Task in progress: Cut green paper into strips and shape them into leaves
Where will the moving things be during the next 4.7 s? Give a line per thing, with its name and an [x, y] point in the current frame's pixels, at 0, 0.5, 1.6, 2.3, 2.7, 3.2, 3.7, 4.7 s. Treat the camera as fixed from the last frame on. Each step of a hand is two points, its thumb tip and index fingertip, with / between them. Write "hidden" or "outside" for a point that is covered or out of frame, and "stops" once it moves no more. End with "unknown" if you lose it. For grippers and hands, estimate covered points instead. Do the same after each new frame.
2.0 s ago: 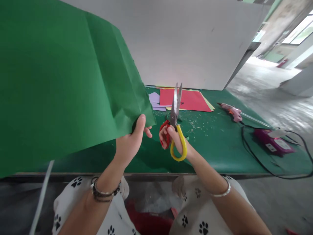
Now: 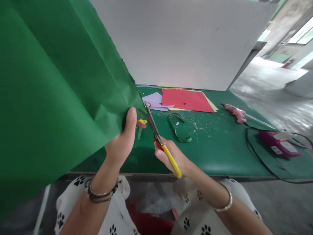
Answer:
green paper sheet: [56, 91] [54, 88] [53, 85] [63, 75] [65, 82] [71, 77] [84, 83] [111, 87]
red and yellow scissors: [158, 140] [160, 139] [160, 137] [162, 136] [162, 136] [164, 134] stops
left hand: [135, 110]/[141, 124] [135, 110]/[141, 126] [137, 109]/[143, 126] [142, 110]/[146, 127] [142, 110]/[147, 128] [147, 112]/[150, 130] [150, 114]/[153, 131] [148, 113]/[150, 133]
right hand: [154, 152]/[160, 153] [154, 147]/[160, 152] [154, 148]/[160, 149] [152, 145]/[160, 149] [154, 143]/[160, 148] [156, 141]/[160, 147] [161, 140]/[162, 148] [160, 138]/[161, 149]

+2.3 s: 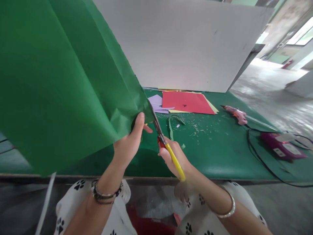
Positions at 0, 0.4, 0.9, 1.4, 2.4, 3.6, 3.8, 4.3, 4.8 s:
green paper sheet: [66, 82] [68, 88] [74, 83] [86, 89] [112, 92] [146, 124] [146, 123] [147, 123] [142, 120]
red and yellow scissors: [162, 140] [163, 140] [164, 138] [165, 137] [164, 136] [171, 134] [171, 133] [172, 133] [177, 126]
left hand: [142, 114]/[147, 131] [142, 114]/[148, 132] [147, 116]/[151, 133] [150, 118]/[154, 135] [149, 117]/[151, 136] [160, 123]/[160, 140] [159, 123]/[160, 141] [160, 124]/[161, 141] [157, 121]/[157, 140]
right hand: [153, 148]/[161, 152] [155, 146]/[161, 151] [157, 144]/[161, 150] [161, 143]/[163, 152] [161, 141]/[162, 152] [166, 137]/[158, 143] [166, 137]/[157, 141] [166, 136]/[157, 141] [175, 127]/[174, 139]

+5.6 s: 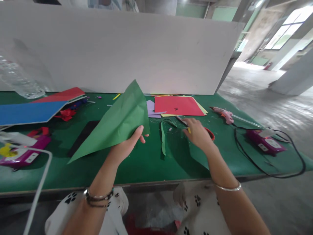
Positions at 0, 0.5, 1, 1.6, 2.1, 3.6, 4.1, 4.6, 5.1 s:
green paper sheet: [122, 121] [130, 113] [152, 128] [206, 105] [209, 118] [196, 122] [194, 123] [193, 124] [183, 130]
red and yellow scissors: [193, 129] [209, 142] stops
long thin green paper strip: [163, 134] [163, 134] [163, 134] [163, 134] [163, 135] [145, 146] [144, 145] [121, 117] [103, 112]
left hand: [143, 127]/[141, 144] [154, 140]/[146, 156] [161, 160]/[149, 174] [162, 159]/[168, 149] [160, 151]/[159, 153] [146, 157]/[150, 150] [144, 153]/[145, 154] [110, 111]/[110, 112] [97, 111]/[99, 111]
right hand: [184, 130]/[181, 123] [166, 135]/[158, 127] [182, 118]/[179, 117] [221, 112]/[221, 110] [228, 114]/[228, 111] [212, 115]/[213, 114] [208, 115]/[209, 114] [207, 115]/[208, 114] [201, 118]/[205, 112]

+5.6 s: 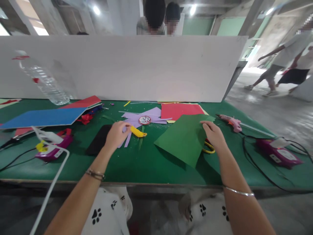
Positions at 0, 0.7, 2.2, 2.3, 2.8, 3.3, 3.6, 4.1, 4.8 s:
green paper sheet: [186, 138] [177, 139] [172, 147] [173, 147] [172, 144] [172, 144] [170, 141] [168, 147] [168, 144]
left hand: [130, 127]/[131, 127] [171, 165]/[173, 151] [167, 167]/[160, 172] [166, 167]/[161, 171] [161, 162]/[159, 162] [158, 163]/[159, 159] [156, 156]/[158, 160] [148, 147]/[145, 151] [163, 156]/[164, 160]
right hand: [203, 126]/[198, 124] [192, 152]/[185, 147] [174, 165]/[175, 169] [174, 166]/[175, 169] [176, 159]/[176, 161] [174, 157]/[171, 156] [165, 159]/[165, 159] [207, 141]/[202, 145] [175, 155]/[172, 157]

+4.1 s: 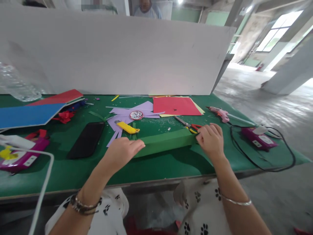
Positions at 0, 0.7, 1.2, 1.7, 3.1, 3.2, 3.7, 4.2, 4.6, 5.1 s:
green paper sheet: [164, 142] [164, 138] [172, 145] [173, 146] [165, 162] [163, 161] [170, 159] [164, 166] [156, 168] [144, 174]
left hand: [143, 144]/[139, 148] [159, 152]/[161, 156] [150, 151]/[150, 159] [148, 148]/[150, 148] [143, 136]/[140, 141] [141, 137]/[137, 143] [129, 126]/[129, 132] [148, 135]/[141, 146] [146, 139]/[140, 148] [148, 127]/[146, 137]
right hand: [202, 133]/[197, 137] [171, 149]/[168, 151] [187, 140]/[183, 145] [192, 137]/[194, 130] [158, 139]/[158, 143] [163, 138]/[164, 144] [182, 128]/[184, 137] [156, 138]/[161, 131] [165, 125]/[170, 135] [155, 128]/[158, 136]

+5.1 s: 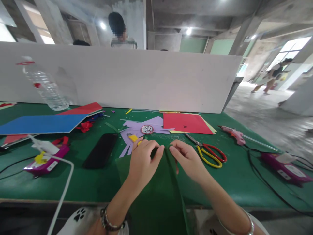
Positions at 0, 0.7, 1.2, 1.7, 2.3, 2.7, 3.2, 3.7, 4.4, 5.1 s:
green paper sheet: [156, 195] [151, 200] [155, 199] [154, 191] [150, 189] [151, 187] [152, 183] [153, 182] [154, 184] [154, 179]
left hand: [162, 145]/[159, 154] [164, 147]/[156, 160] [157, 144]/[151, 157] [160, 148]/[154, 159] [155, 144]/[147, 155] [157, 146]/[148, 159] [149, 140]/[145, 152] [144, 138]/[139, 152] [142, 138]/[137, 151] [130, 132]/[127, 146]
right hand: [169, 147]/[172, 155] [165, 151]/[174, 163] [167, 149]/[173, 161] [168, 152]/[177, 162] [171, 150]/[171, 156] [170, 150]/[183, 164] [170, 147]/[179, 160] [171, 149]/[182, 161] [169, 152]/[182, 162] [172, 146]/[182, 158]

